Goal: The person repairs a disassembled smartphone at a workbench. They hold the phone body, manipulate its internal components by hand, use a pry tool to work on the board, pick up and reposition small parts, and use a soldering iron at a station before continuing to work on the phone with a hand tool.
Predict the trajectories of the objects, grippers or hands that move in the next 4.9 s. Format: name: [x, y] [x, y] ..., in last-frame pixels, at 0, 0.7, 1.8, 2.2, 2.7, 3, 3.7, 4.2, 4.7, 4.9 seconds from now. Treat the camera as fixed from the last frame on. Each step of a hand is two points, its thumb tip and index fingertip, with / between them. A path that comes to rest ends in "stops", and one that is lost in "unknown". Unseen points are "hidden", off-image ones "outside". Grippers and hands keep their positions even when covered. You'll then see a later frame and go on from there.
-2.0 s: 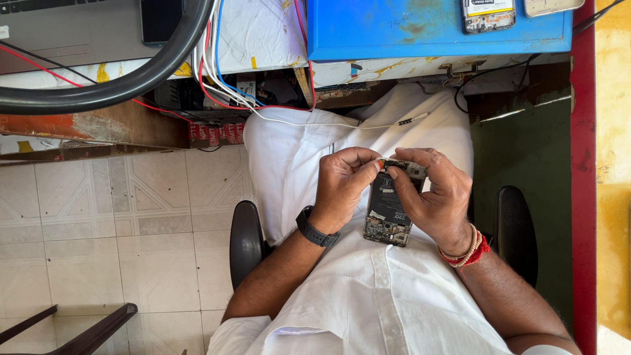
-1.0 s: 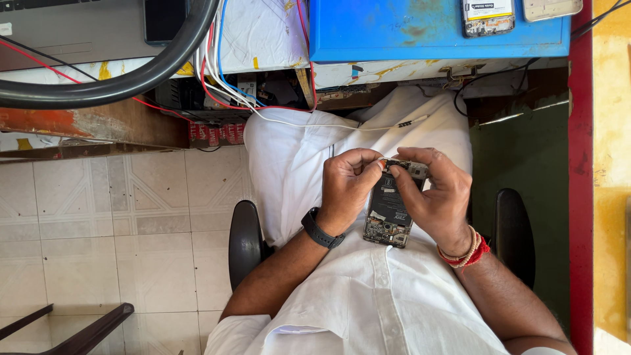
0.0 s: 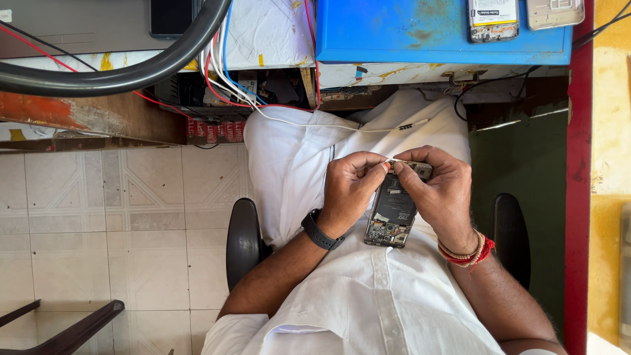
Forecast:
opened smartphone with black battery: [394, 204] [396, 207] [399, 162] [391, 143] [388, 129] [382, 126] [382, 97] stops
left hand: [384, 166]/[390, 165] [384, 165]/[391, 167] [369, 177]/[374, 162] [341, 147]/[347, 133] [383, 150]/[388, 136] [380, 156]/[382, 138] [382, 124]/[388, 114] stops
right hand: [397, 164]/[397, 160] [399, 167]/[397, 165] [447, 136]/[440, 129] [433, 139]/[426, 138] [413, 147]/[409, 143] [407, 152]/[402, 151] [562, 2]/outside outside outside outside

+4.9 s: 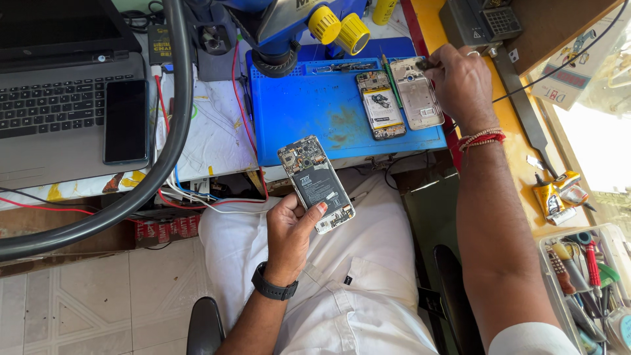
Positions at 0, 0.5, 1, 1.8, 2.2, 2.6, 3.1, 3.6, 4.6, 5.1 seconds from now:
opened smartphone with black battery: [317, 184] [306, 164] [295, 186] [290, 195] [301, 195] [306, 198] [313, 198] stops
small black speaker module: [428, 65] [392, 126] [360, 216] [355, 227] [367, 219] [373, 214] [353, 225] [340, 231] [343, 234] [344, 233]
left hand: [322, 205]/[325, 197] [317, 186]/[314, 175] [311, 208]/[302, 191] [305, 220]/[292, 196] [313, 217]/[304, 194] [313, 214]/[310, 195] [319, 214]/[316, 199] [321, 215]/[317, 197] [337, 232]/[321, 202] [335, 229]/[319, 201]
right hand: [426, 70]/[434, 63] [391, 133]/[390, 120] [373, 205]/[350, 199] [372, 210]/[364, 207] [379, 206]/[380, 197] [390, 202]/[387, 190] [371, 217]/[372, 201] [354, 225]/[360, 209] [350, 227]/[359, 214] [327, 254]/[358, 225]

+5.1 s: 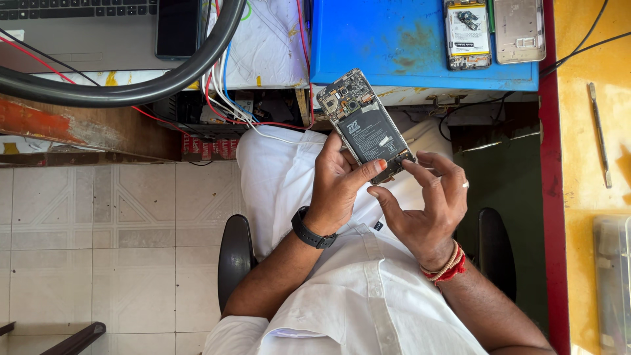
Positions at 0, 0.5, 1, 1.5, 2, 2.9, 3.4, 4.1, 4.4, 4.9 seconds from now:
opened smartphone with black battery: [366, 126] [363, 126] [363, 128] [363, 134] [376, 122] [385, 129] [385, 127] [360, 106] [358, 102] [353, 100]
small black speaker module: [392, 168] [388, 169] [387, 171] [382, 175] [395, 159] [398, 149] [401, 132] hidden hidden hidden
left hand: [381, 163]/[369, 131] [373, 154]/[367, 129] [374, 157]/[368, 133] [371, 157]/[370, 142] [386, 158]/[383, 130] [383, 143]/[386, 122] [382, 121]/[401, 115] [362, 120]/[367, 108] [360, 117]/[363, 110] [358, 123]/[360, 115]
right hand: [368, 188]/[409, 162] [370, 184]/[394, 163] [368, 192]/[391, 171] [375, 188]/[381, 173] [385, 169]/[390, 163] [405, 151]/[417, 141] [412, 136]/[429, 129] [388, 111]/[396, 106] [381, 113]/[387, 104] [375, 116]/[389, 111]

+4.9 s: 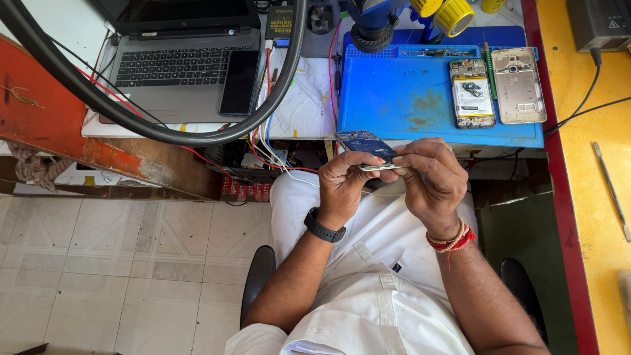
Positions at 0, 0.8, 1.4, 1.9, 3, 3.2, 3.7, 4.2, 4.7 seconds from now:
opened smartphone with black battery: [371, 150] [365, 152] [382, 160] [363, 167] [388, 94] [394, 96] [379, 97] stops
small black speaker module: hidden hidden [386, 184] hidden [400, 126] [406, 124] [388, 125] stops
left hand: [376, 169]/[378, 162] [374, 171]/[376, 164] [347, 170]/[372, 163] [359, 205]/[356, 180] [372, 125]/[365, 100] [376, 124]/[371, 97] [360, 130]/[343, 100] [352, 138]/[334, 107] [346, 148]/[332, 126]
right hand: [389, 163]/[400, 159] [395, 163]/[394, 157] [410, 174]/[400, 172] [380, 209]/[375, 200] outside outside outside outside outside

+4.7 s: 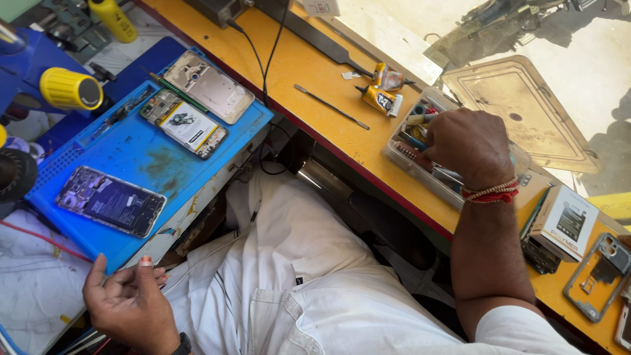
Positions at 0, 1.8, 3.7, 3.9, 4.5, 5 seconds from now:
small blue-handled brush: hidden [206, 325] [176, 279] [138, 277] [154, 302] [162, 301]
yellow needle-tip squeeze bottle: [113, 19] [113, 19] hidden hidden [166, 260] [166, 247]
left hand: [146, 259]/[106, 259] [205, 333]/[212, 314] [179, 282]/[169, 270] [141, 277]/[132, 270] [133, 280]/[127, 265] [141, 277]/[136, 263]
right hand: [423, 163]/[431, 155] [226, 308]/[226, 308] unknown

